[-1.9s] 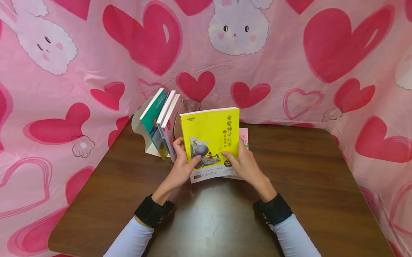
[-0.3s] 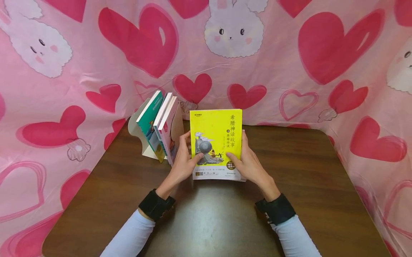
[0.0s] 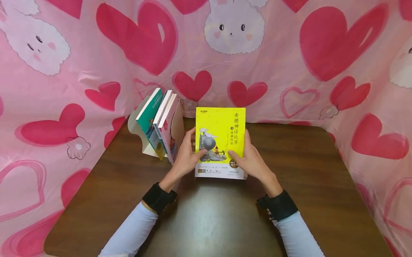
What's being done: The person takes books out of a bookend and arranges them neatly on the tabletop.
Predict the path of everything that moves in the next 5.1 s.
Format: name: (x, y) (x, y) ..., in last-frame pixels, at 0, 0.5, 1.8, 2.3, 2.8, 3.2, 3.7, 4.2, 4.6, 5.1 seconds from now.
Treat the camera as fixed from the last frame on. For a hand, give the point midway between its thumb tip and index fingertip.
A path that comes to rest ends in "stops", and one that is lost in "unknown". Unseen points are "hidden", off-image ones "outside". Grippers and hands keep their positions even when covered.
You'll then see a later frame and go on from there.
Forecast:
yellow book: (220, 143) (224, 142) (227, 147) stops
left hand: (202, 139) (207, 136) (211, 141) (212, 143) (211, 143) (211, 142) (211, 141) (210, 144) (206, 152) (187, 157)
right hand: (233, 142) (233, 143) (234, 148) (232, 149) (235, 149) (236, 149) (243, 150) stops

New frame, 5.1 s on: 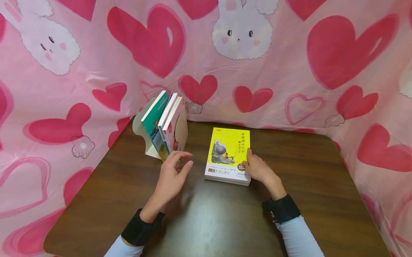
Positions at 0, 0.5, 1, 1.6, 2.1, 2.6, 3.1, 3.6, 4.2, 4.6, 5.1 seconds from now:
green book with yellow band: (154, 123) (154, 123) (154, 123) (155, 124) (154, 124) (153, 128) (152, 128) (153, 130) (151, 132) (150, 133) (148, 136)
left hand: (191, 160) (153, 146) (151, 138) (156, 134) (157, 135) (157, 138) (158, 138) (158, 139) (154, 142) (153, 144) (151, 148)

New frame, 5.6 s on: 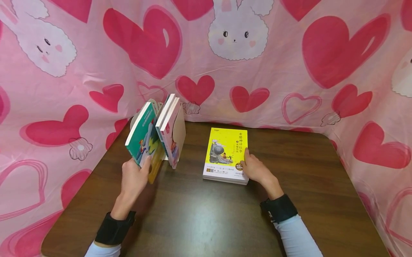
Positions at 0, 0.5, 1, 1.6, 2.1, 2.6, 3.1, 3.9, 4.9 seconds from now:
green book with yellow band: (145, 141) (143, 144) (140, 151) (139, 157) (138, 159) (145, 160) (166, 158) (177, 154) (187, 149)
left hand: (146, 152) (144, 156) (140, 163) (139, 169) (139, 173) (145, 174) (166, 173) (175, 165) (183, 159)

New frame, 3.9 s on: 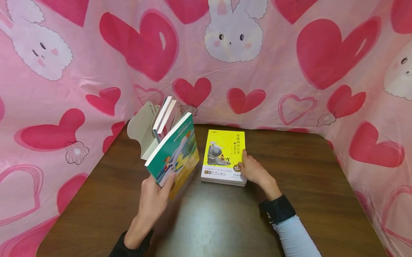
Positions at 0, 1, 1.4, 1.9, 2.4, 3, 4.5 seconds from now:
green book with yellow band: (174, 156) (184, 151) (188, 151) (190, 151) (196, 154) (199, 151) (208, 144)
left hand: (173, 167) (181, 161) (183, 161) (185, 160) (187, 161) (186, 156) (186, 151)
right hand: (242, 159) (242, 159) (240, 157) (227, 151) (214, 152) (216, 155) (228, 146)

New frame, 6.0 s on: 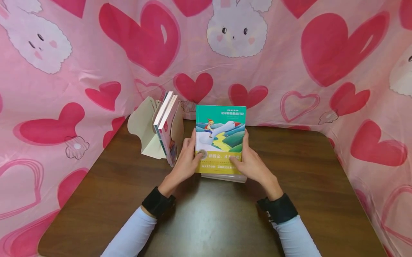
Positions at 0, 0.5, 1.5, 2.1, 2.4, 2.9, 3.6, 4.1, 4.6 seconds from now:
green book with yellow band: (220, 140) (224, 142) (226, 146) (226, 149) stops
left hand: (198, 142) (202, 142) (205, 148) (206, 151) stops
right hand: (237, 144) (241, 146) (241, 149) (241, 152) stops

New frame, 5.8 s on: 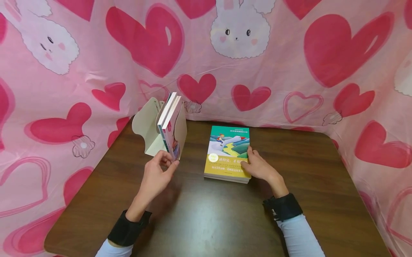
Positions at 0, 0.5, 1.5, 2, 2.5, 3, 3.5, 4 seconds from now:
dark blue book: (165, 123) (165, 123) (165, 125) (163, 129) (163, 131) (163, 133) (164, 133) (162, 137)
left hand: (174, 162) (166, 146) (167, 140) (167, 145) (168, 146) (171, 144) (173, 142) (170, 145)

